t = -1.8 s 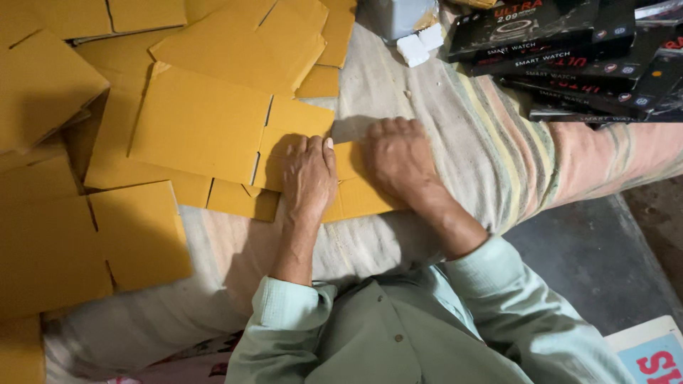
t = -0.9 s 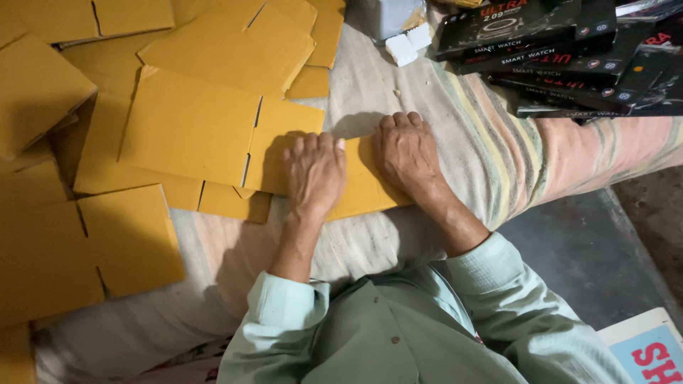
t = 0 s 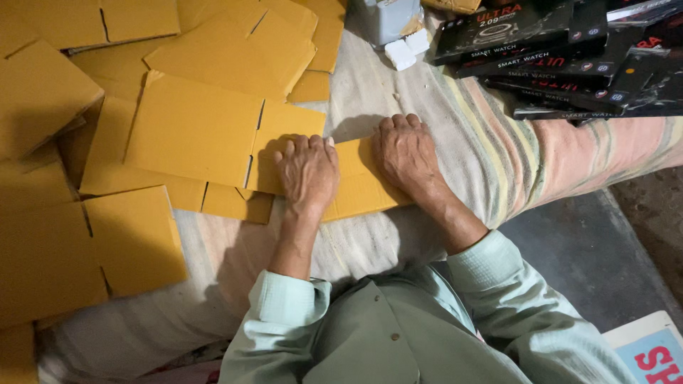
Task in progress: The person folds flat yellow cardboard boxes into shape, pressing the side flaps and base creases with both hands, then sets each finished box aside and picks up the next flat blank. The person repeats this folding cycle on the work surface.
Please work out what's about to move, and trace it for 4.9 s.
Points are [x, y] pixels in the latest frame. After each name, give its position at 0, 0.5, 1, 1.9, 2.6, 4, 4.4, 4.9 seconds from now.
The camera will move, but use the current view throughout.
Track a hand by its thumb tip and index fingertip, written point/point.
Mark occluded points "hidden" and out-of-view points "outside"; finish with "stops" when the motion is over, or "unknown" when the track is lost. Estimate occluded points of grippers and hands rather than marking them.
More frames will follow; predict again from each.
left hand: [332, 136]/[320, 142] [357, 137]/[345, 140] [343, 141]/[335, 140] [345, 140]/[334, 149] [346, 144]/[337, 145] [339, 150]/[328, 152] [338, 151]/[325, 149] [336, 152]/[325, 146]
right hand: [370, 127]/[381, 123] [372, 128]/[382, 124] [335, 147]/[342, 139] [355, 133]/[371, 134] [348, 139]/[365, 138] [366, 135]/[377, 134] [365, 142]/[375, 137] [365, 143]/[375, 136]

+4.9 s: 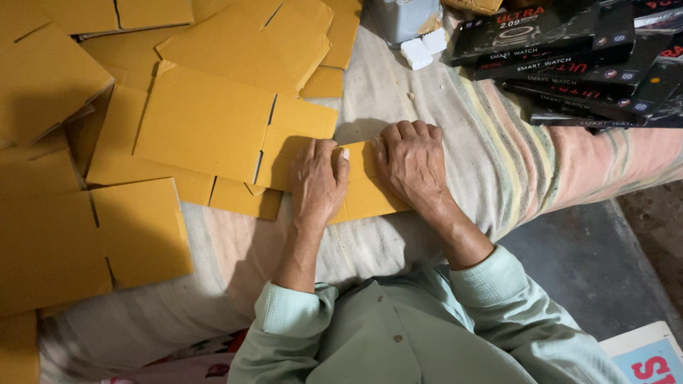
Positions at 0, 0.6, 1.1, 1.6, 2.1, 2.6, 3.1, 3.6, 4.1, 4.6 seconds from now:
yellow cardboard box: [367, 178] [367, 179] [367, 179] [367, 179] [370, 179] [373, 184] [374, 184] [402, 158] hidden hidden
yellow cardboard box blank: [232, 128] [232, 128] [232, 128] [232, 128] [232, 128] [232, 128] [232, 128] [232, 128] [244, 125] [273, 120]
left hand: [346, 150]/[334, 143] [345, 151]/[335, 147] [343, 151]/[334, 145] [343, 150]/[335, 146] [318, 147]/[329, 141] [331, 159]/[326, 146] [318, 159]/[316, 148] [303, 156]/[306, 152] [251, 153]/[236, 145] [256, 135]/[251, 125]
right hand: [376, 142]/[386, 136] [374, 143]/[385, 139] [372, 144]/[385, 140] [375, 146]/[385, 139] [377, 146]/[383, 139] [381, 148]/[390, 140] [405, 169]/[431, 131] [464, 118]/[452, 106] [159, 373]/[150, 356] [369, 150]/[377, 126]

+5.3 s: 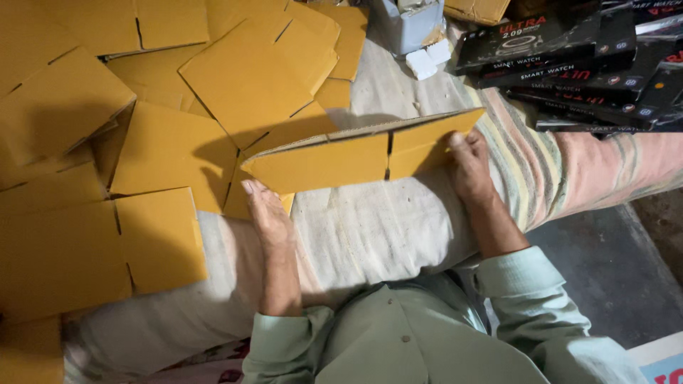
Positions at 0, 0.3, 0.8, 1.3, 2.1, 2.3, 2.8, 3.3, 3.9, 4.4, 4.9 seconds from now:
yellow cardboard box blank: [365, 153] [367, 167] [361, 147] [361, 142] [347, 155] [352, 158] [353, 160] [351, 164] [349, 160] [353, 162] [345, 165]
left hand: [237, 170]/[259, 145] [266, 180]/[278, 148] [331, 214]/[277, 158] [375, 204]/[342, 156] [335, 197]/[282, 168] [337, 205]/[305, 168] [327, 169]/[293, 142] [329, 167]/[293, 139] [320, 174]/[285, 133] [339, 155]/[314, 120] [320, 135]/[302, 134]
right hand: [446, 114]/[427, 118] [456, 118]/[414, 103] [430, 97]/[410, 79] [444, 102]/[420, 71] [383, 120]/[385, 103] [386, 106]/[395, 118] [417, 91]/[387, 100] [395, 135]/[393, 115] [308, 185]/[301, 133] [351, 140]/[365, 97] [371, 137]/[375, 100]

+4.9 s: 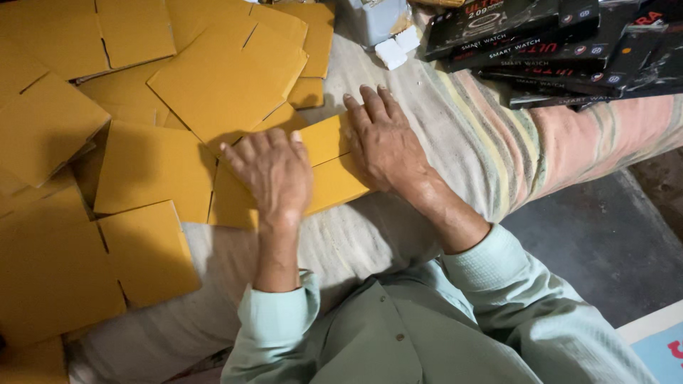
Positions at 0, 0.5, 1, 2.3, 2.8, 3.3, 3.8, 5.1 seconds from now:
yellow cardboard box blank: [326, 162] [330, 165] [331, 165] [338, 169] [340, 166] [343, 166] stops
left hand: [299, 135]/[282, 136] [308, 133]/[296, 136] [307, 134]/[294, 141] [314, 134]/[301, 146] [310, 138]/[302, 143] [327, 126]/[315, 139] [320, 128]/[312, 143] [314, 138]/[308, 131]
right hand: [349, 132]/[349, 95] [357, 134]/[355, 103] [347, 134]/[350, 106] [326, 134]/[348, 131] [322, 137]/[339, 132] [334, 126]/[352, 125] [341, 124]/[354, 123] [349, 129]/[350, 115]

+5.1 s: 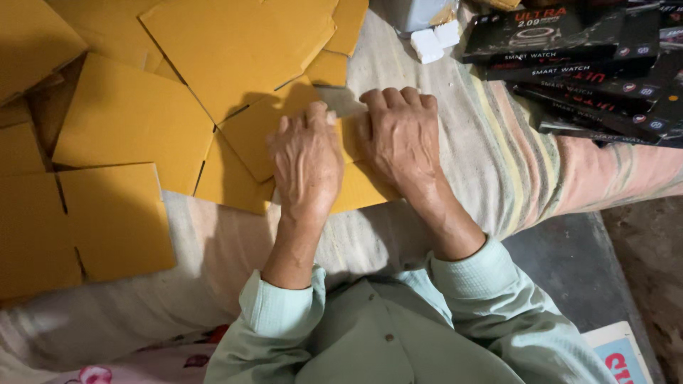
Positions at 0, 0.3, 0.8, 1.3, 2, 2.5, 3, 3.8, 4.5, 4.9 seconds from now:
left hand: [327, 122]/[321, 113] [325, 125]/[323, 105] [329, 124]/[321, 103] [321, 123]/[316, 95] [338, 122]/[327, 128] [333, 119]/[326, 126] [333, 118]/[323, 124] [332, 114]/[320, 126] [367, 205]/[331, 139] [342, 190]/[333, 139]
right hand: [366, 120]/[369, 104] [373, 119]/[368, 93] [352, 129]/[364, 103] [375, 108]/[370, 75] [355, 123]/[367, 120] [351, 127]/[364, 121] [367, 116]/[378, 107] [354, 136]/[361, 91] [384, 157]/[371, 98] [367, 166]/[354, 118]

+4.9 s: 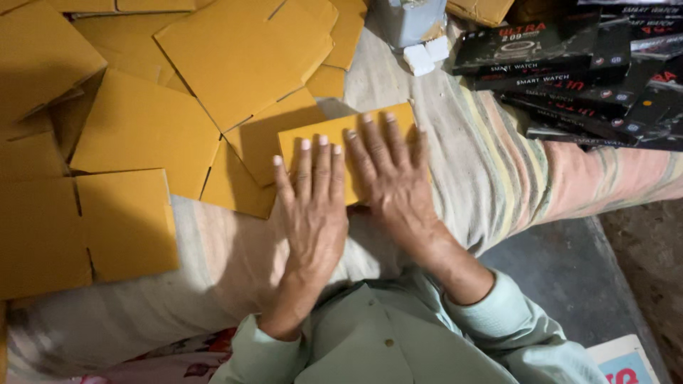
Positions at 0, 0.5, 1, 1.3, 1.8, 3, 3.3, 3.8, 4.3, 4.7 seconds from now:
left hand: [341, 196]/[332, 146] [336, 209]/[307, 151] [337, 195]/[324, 149] [324, 190]/[291, 148] [300, 126]/[292, 107] [305, 119]/[304, 120] [347, 157]/[322, 113] [331, 211]/[301, 143] [343, 207]/[320, 143] [348, 165]/[328, 124]
right hand: [365, 171]/[352, 126] [394, 185]/[390, 122] [390, 186]/[382, 127] [381, 179]/[389, 129] [385, 176]/[390, 131] [363, 154]/[389, 95] [363, 210]/[368, 119] [396, 197]/[384, 119] [373, 177]/[369, 120] [352, 165]/[356, 115]

